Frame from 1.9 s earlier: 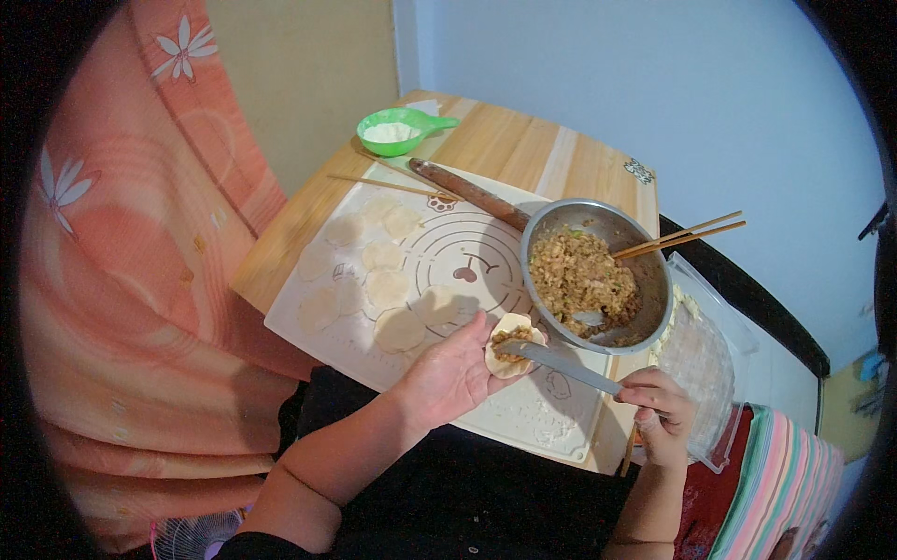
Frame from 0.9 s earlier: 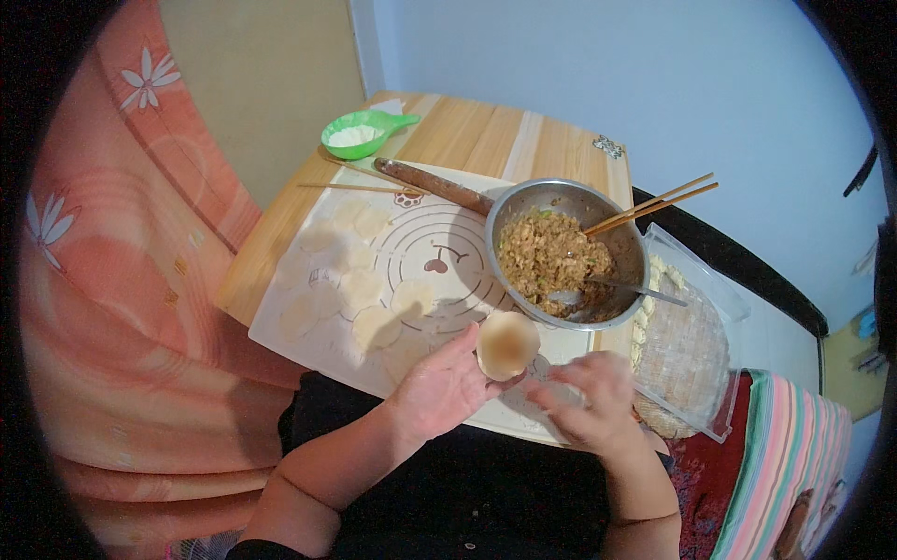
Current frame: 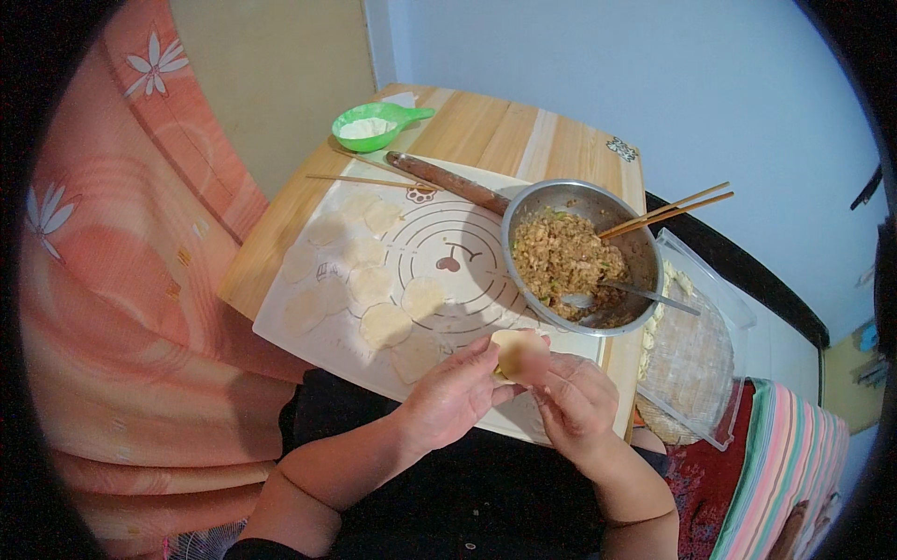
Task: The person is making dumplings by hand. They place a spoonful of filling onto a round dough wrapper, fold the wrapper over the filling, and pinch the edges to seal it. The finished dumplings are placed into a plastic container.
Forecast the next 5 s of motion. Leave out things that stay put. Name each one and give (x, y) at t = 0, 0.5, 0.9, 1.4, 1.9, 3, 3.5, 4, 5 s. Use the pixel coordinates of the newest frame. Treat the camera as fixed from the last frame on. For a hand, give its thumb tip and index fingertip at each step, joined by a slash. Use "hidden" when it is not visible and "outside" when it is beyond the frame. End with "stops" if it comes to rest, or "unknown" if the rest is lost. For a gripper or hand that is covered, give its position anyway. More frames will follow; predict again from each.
dumpling (dough wrapper with filling): (517, 357) (516, 364) (513, 366) (507, 360) (506, 373) (504, 366) (505, 373) stops
left hand: (494, 341)/(530, 331) (498, 352)/(515, 323) (527, 391)/(529, 332) (509, 384)/(504, 331) (516, 399)/(515, 347) (506, 391)/(503, 345) (512, 398)/(511, 349) stops
right hand: (533, 388)/(532, 371) (529, 379)/(531, 369) (533, 374)/(535, 360) (525, 393)/(541, 364) (539, 377)/(548, 372) (543, 375)/(547, 353) (536, 385)/(544, 371) (539, 395)/(536, 380) (537, 396)/(542, 371)

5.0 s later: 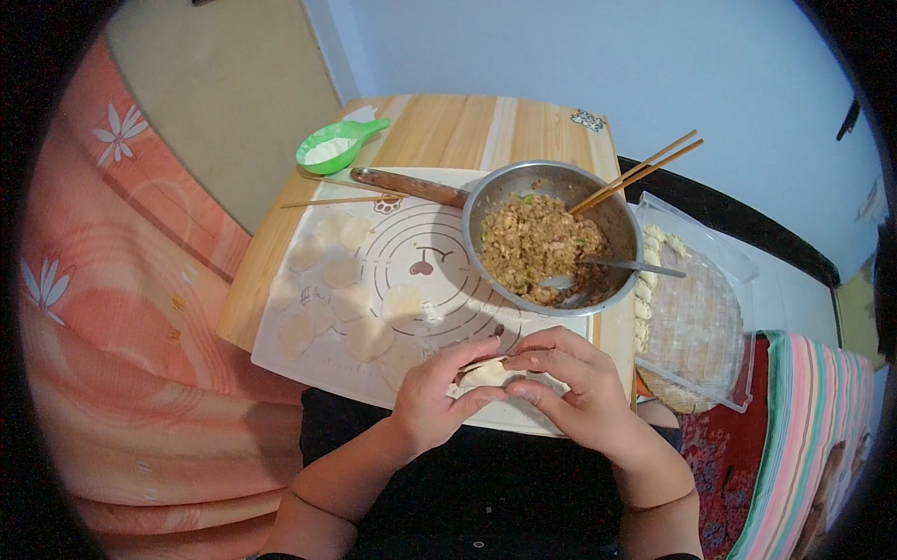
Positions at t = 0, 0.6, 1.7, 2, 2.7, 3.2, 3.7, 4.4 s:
dumpling (dough wrapper with filling): (485, 374) (490, 381) (491, 358) (493, 364) (492, 361) (501, 365) (501, 356) (501, 357)
left hand: (499, 395)/(487, 342) (505, 402)/(501, 355) (499, 374)/(506, 337) (500, 377)/(502, 340) (500, 379)/(502, 339) (503, 385)/(506, 345) (503, 370)/(511, 343) (500, 368)/(508, 337)
right hand: (515, 388)/(515, 362) (518, 382)/(523, 366) (522, 362)/(529, 327) (521, 366)/(523, 327) (516, 373)/(507, 345) (516, 378)/(508, 353) (522, 363)/(523, 349) (515, 370)/(508, 351)

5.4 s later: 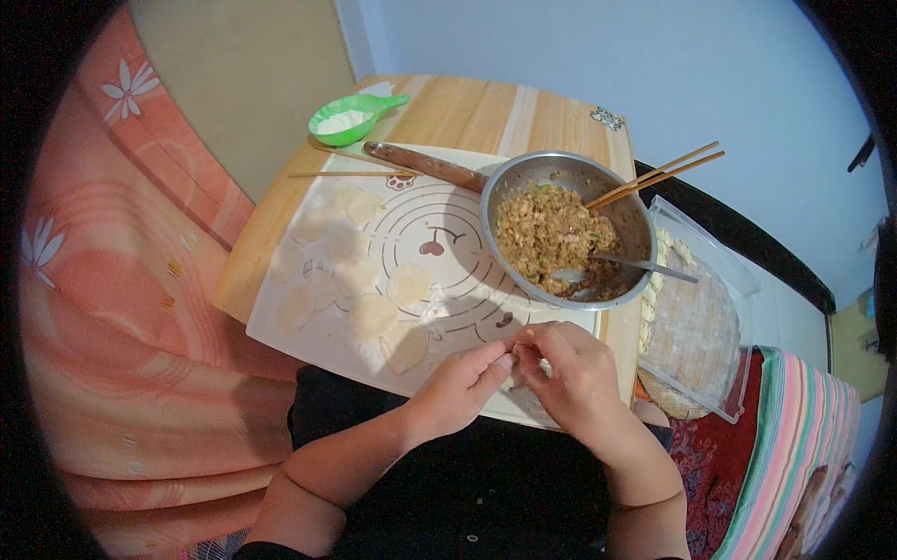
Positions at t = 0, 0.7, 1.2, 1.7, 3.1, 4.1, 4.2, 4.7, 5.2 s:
dumpling (dough wrapper with filling): (510, 361) (500, 348) (499, 348) (507, 353) (510, 348) (511, 341) stops
left hand: (510, 363)/(517, 344) (492, 335)/(512, 326) (497, 336)/(517, 329) (505, 338)/(521, 323) (500, 335)/(511, 311) (500, 340)/(515, 313) (500, 341)/(516, 314) (499, 345)/(509, 311) (506, 353)/(515, 316)
right hand: (524, 356)/(521, 323) (517, 351)/(515, 303) (518, 350)/(517, 291) (526, 338)/(535, 286) (531, 337)/(528, 298) stops

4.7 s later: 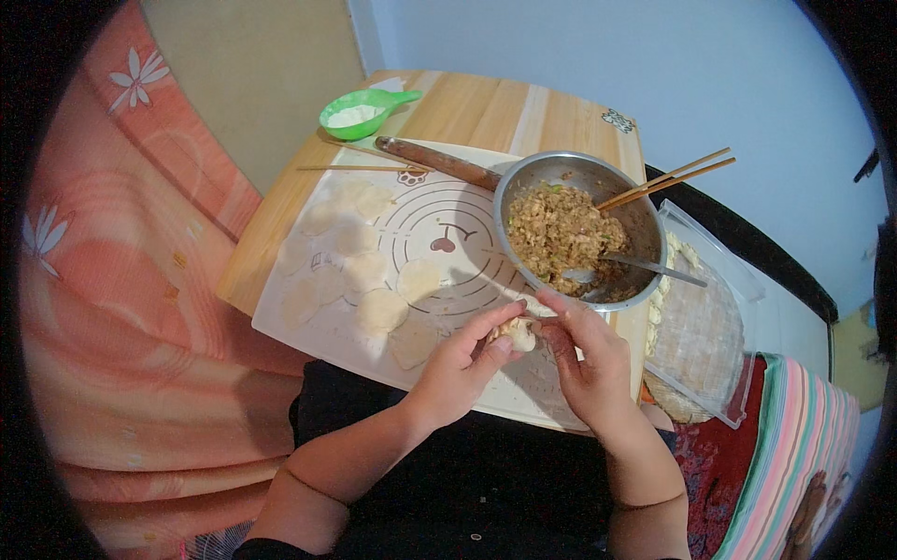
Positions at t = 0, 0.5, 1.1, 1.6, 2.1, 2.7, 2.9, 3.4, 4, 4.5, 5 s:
dumpling (dough wrapper with filling): (517, 335) (518, 339) (520, 343) (508, 338) (511, 343) (509, 352) (513, 355) (529, 356) stops
left hand: (510, 343)/(519, 310) (517, 352)/(526, 315) (523, 360)/(531, 318) (519, 353)/(525, 313) (523, 360)/(520, 302) (523, 369)/(527, 315) (523, 374)/(530, 323) (513, 369)/(523, 323) (510, 362)/(516, 343) stops
right hand: (546, 335)/(545, 299) (543, 336)/(544, 293) (543, 338)/(546, 300) (539, 343)/(547, 297) (538, 339)/(541, 300) (534, 356)/(530, 327) (541, 355)/(535, 324) (567, 360)/(561, 342) (551, 359)/(549, 349) (555, 355)/(546, 340) (549, 358)/(540, 346)

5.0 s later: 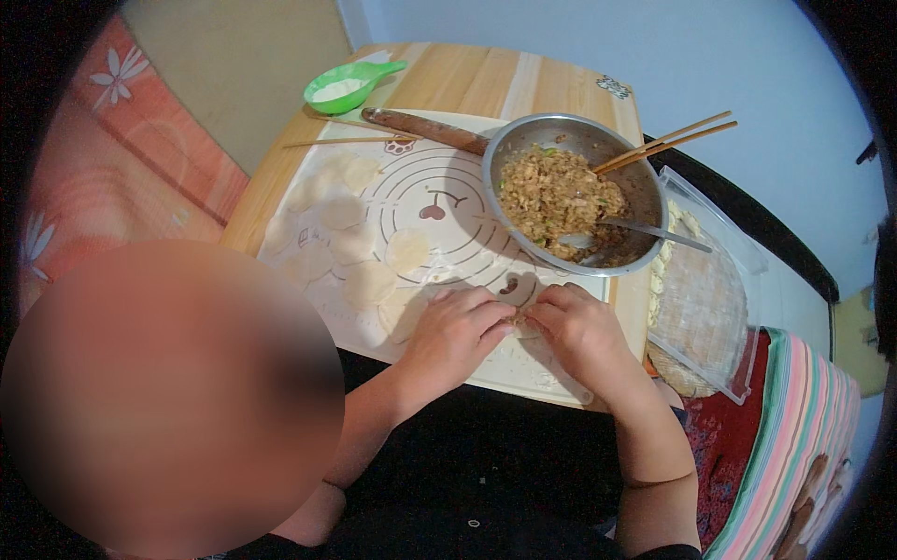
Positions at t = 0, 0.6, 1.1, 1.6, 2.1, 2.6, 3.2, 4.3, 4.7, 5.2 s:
dumpling (dough wrapper with filling): (521, 323) (529, 316) (533, 316) (530, 316) (526, 322) (520, 326) (521, 321) (521, 318) (519, 317) (526, 305)
left hand: (507, 330)/(508, 313) (513, 324)/(520, 306) (523, 318)/(524, 304) (519, 318)/(522, 303) (514, 320)/(513, 311) (510, 317)/(510, 304) (498, 332)/(501, 315) (510, 319)/(510, 304) (505, 316)/(505, 300) (506, 323)/(510, 290)
right hand: (547, 328)/(537, 316) (572, 313)/(560, 296) (548, 318)/(544, 305) (551, 317)/(546, 306) (540, 321)/(532, 307) (546, 320)/(540, 310) (546, 324)/(542, 306) (539, 321)/(531, 308) (549, 323)/(535, 305) (554, 313)/(550, 289)

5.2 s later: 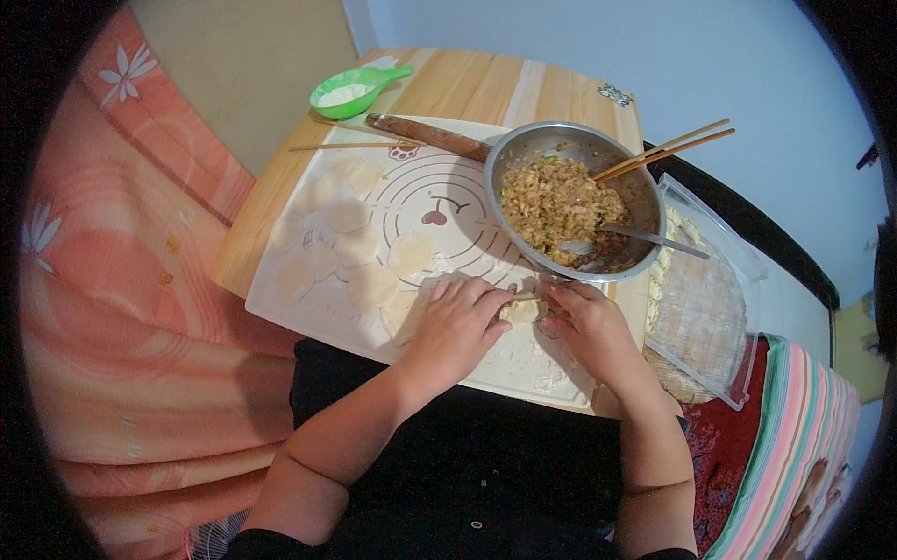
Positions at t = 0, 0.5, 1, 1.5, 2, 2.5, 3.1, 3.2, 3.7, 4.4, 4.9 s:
dumpling (dough wrapper with filling): (523, 309) (519, 316) (524, 311) (522, 335) (693, 309) (678, 236) (678, 240) (680, 243) (683, 239) hidden hidden
left hand: (503, 327)/(507, 295) (504, 327)/(514, 302) (491, 309)/(496, 282) (475, 299)/(482, 273) (474, 304)/(479, 276) (445, 291)/(453, 260) (452, 293)/(456, 260) (452, 290)/(457, 260) (442, 267)/(443, 249) (404, 255)/(395, 236) (408, 251)/(403, 236)
right hand: (551, 318)/(547, 294) (545, 318)/(542, 304) (547, 329)/(542, 290) (527, 345)/(523, 320) (679, 319)/(679, 300) (681, 249)/(680, 236) (683, 248)/(687, 235) (686, 253)/(691, 238) (707, 256)/(709, 256) (527, 343)/(530, 328) (483, 328)/(483, 316)

